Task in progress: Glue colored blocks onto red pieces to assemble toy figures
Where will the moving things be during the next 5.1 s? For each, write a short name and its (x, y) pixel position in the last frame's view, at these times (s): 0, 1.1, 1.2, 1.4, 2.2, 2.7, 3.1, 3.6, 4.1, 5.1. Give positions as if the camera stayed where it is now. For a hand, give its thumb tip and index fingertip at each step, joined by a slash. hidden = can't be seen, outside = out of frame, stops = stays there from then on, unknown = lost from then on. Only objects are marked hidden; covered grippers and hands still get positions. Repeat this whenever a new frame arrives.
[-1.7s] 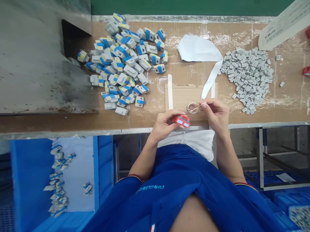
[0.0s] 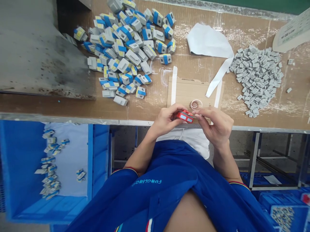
red toy robot torso: (186, 116) (180, 113) (179, 113) (181, 114) (180, 115) (183, 116) (184, 116) (184, 115) (187, 118) (187, 120)
thin glue applicator stick: (198, 115) (202, 103) (201, 107) stops
small flat grey plastic piece: (240, 97) (240, 97) (240, 97) (241, 97) (216, 110) (196, 121) (188, 118) (187, 118) hidden hidden
left hand: (189, 123)/(187, 114) (182, 120)/(183, 108) (180, 120)/(183, 108) (181, 121)/(184, 107) (183, 124)/(185, 107) (185, 125)/(188, 109) (185, 126)/(189, 111) (184, 121)/(188, 111) (186, 126)/(191, 114) (186, 126)/(191, 117)
right hand: (195, 116)/(190, 117) (205, 103)/(203, 96) (221, 101)/(217, 94) (243, 96)/(240, 96) (242, 101)/(236, 98) (195, 122)/(196, 121) (189, 119)/(188, 120) (189, 122)/(184, 121) (190, 122)/(190, 126) (188, 127)/(193, 132)

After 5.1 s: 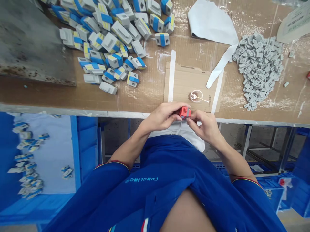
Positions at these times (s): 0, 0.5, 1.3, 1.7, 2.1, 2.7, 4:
thin glue applicator stick: (201, 99) (201, 99) (201, 99) (201, 99) (201, 99) (201, 99) (206, 103)
left hand: (184, 119)/(190, 109) (185, 119)/(190, 107) (184, 122)/(192, 113) (183, 120)/(190, 111) (183, 119)/(188, 109) (188, 120)/(192, 108) (189, 116)/(191, 102)
right hand: (187, 119)/(191, 124) (188, 119)/(191, 124) (187, 121)/(191, 127) (187, 120)/(189, 124) (186, 120)/(190, 126) (201, 119)/(202, 119) (211, 101)/(206, 101)

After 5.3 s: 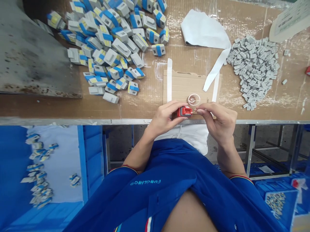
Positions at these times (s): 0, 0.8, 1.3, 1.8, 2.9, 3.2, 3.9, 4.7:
red toy robot torso: (184, 111) (181, 113) (134, 120) (131, 120) (164, 117) (169, 112) (169, 124) (167, 125)
thin glue applicator stick: (199, 111) (202, 98) (199, 103) stops
grey block with blue and yellow markings: (133, 88) (133, 88) (133, 88) (146, 100) (172, 122) (177, 121) (171, 139) (167, 141)
left hand: (188, 119)/(190, 106) (185, 122)/(187, 107) (137, 127)/(137, 113) (129, 129)/(135, 105) (170, 122)/(175, 105) (180, 128)/(173, 101) (173, 152)/(170, 118) (167, 150)/(165, 117)
right hand: (196, 110)/(192, 112) (207, 96)/(204, 95) (140, 95)/(135, 86) (142, 109)/(142, 92) (169, 128)/(168, 117) (174, 124)/(177, 113) (177, 143)/(181, 115) (173, 147)/(168, 115)

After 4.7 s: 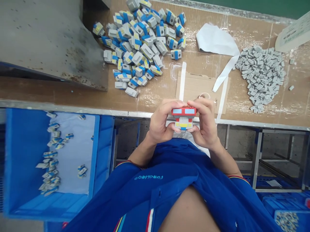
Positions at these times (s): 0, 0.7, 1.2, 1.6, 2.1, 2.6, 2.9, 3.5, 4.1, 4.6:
red toy robot torso: (184, 111) (187, 113) (186, 115) (180, 114) (183, 117) (185, 113) (184, 110) outside (229, 28) (221, 31)
grey block with blue and yellow markings: (184, 124) (185, 126) (185, 128) (181, 127) (184, 129) (184, 125) (183, 123) (246, 28) (229, 42) (221, 45)
left hand: (181, 135)/(182, 105) (181, 137)/(185, 106) (179, 135)/(185, 108) (171, 136)/(177, 108) (178, 136)/(180, 107) (179, 133)/(184, 105) (179, 130)/(183, 104) (229, 50)/outside (218, 53)/(227, 28) (215, 53)/(219, 34)
right hand: (188, 131)/(186, 102) (189, 136)/(191, 108) (189, 134)/(192, 109) (184, 136)/(183, 107) (188, 134)/(189, 109) (191, 135)/(192, 106) (188, 131)/(190, 104) unknown

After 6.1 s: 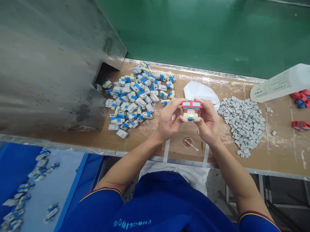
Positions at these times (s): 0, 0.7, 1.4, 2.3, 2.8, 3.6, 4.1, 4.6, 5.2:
red toy robot torso: (191, 105) (191, 105) (192, 107) (191, 109) (191, 107) (190, 108) (191, 109) (193, 107) (187, 115)
grey block with blue and yellow markings: (190, 115) (190, 116) (190, 118) (189, 118) (189, 117) (188, 119) (188, 120) (191, 118) (184, 107)
left hand: (188, 122)/(190, 103) (187, 122)/(190, 103) (187, 123)/(191, 102) (185, 124)/(191, 101) (185, 125)/(190, 101) (183, 124)/(186, 101) (183, 126)/(184, 102) (186, 127)/(188, 104) (185, 95)/(180, 115)
right hand: (193, 119)/(192, 101) (193, 120)/(192, 100) (192, 122)/(196, 100) (192, 123)/(196, 102) (192, 123)/(195, 101) (192, 124)/(192, 102) (192, 129)/(192, 102) (195, 125)/(195, 100) (184, 122)/(181, 103)

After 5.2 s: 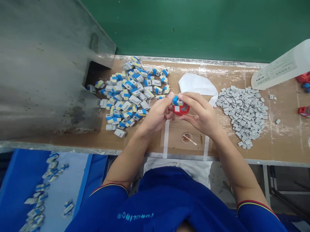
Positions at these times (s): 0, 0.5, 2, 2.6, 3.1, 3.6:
red toy robot torso: (181, 110) (185, 107) (184, 109) (180, 105) (181, 21) (190, 17)
grey block with blue and yellow markings: (177, 101) (185, 95) (184, 100) (179, 94) (181, 11) (190, 5)
left hand: (177, 87)/(175, 110) (185, 119)/(187, 91) (183, 108)/(193, 106) (172, 101)/(186, 98) (187, 27)/(181, 8) (195, 40)/(194, 24)
right hand: (179, 117)/(174, 96) (184, 113)/(185, 92) (180, 116)/(184, 95) (194, 106)/(199, 87) (186, 101)/(183, 101) (193, 99)/(188, 99)

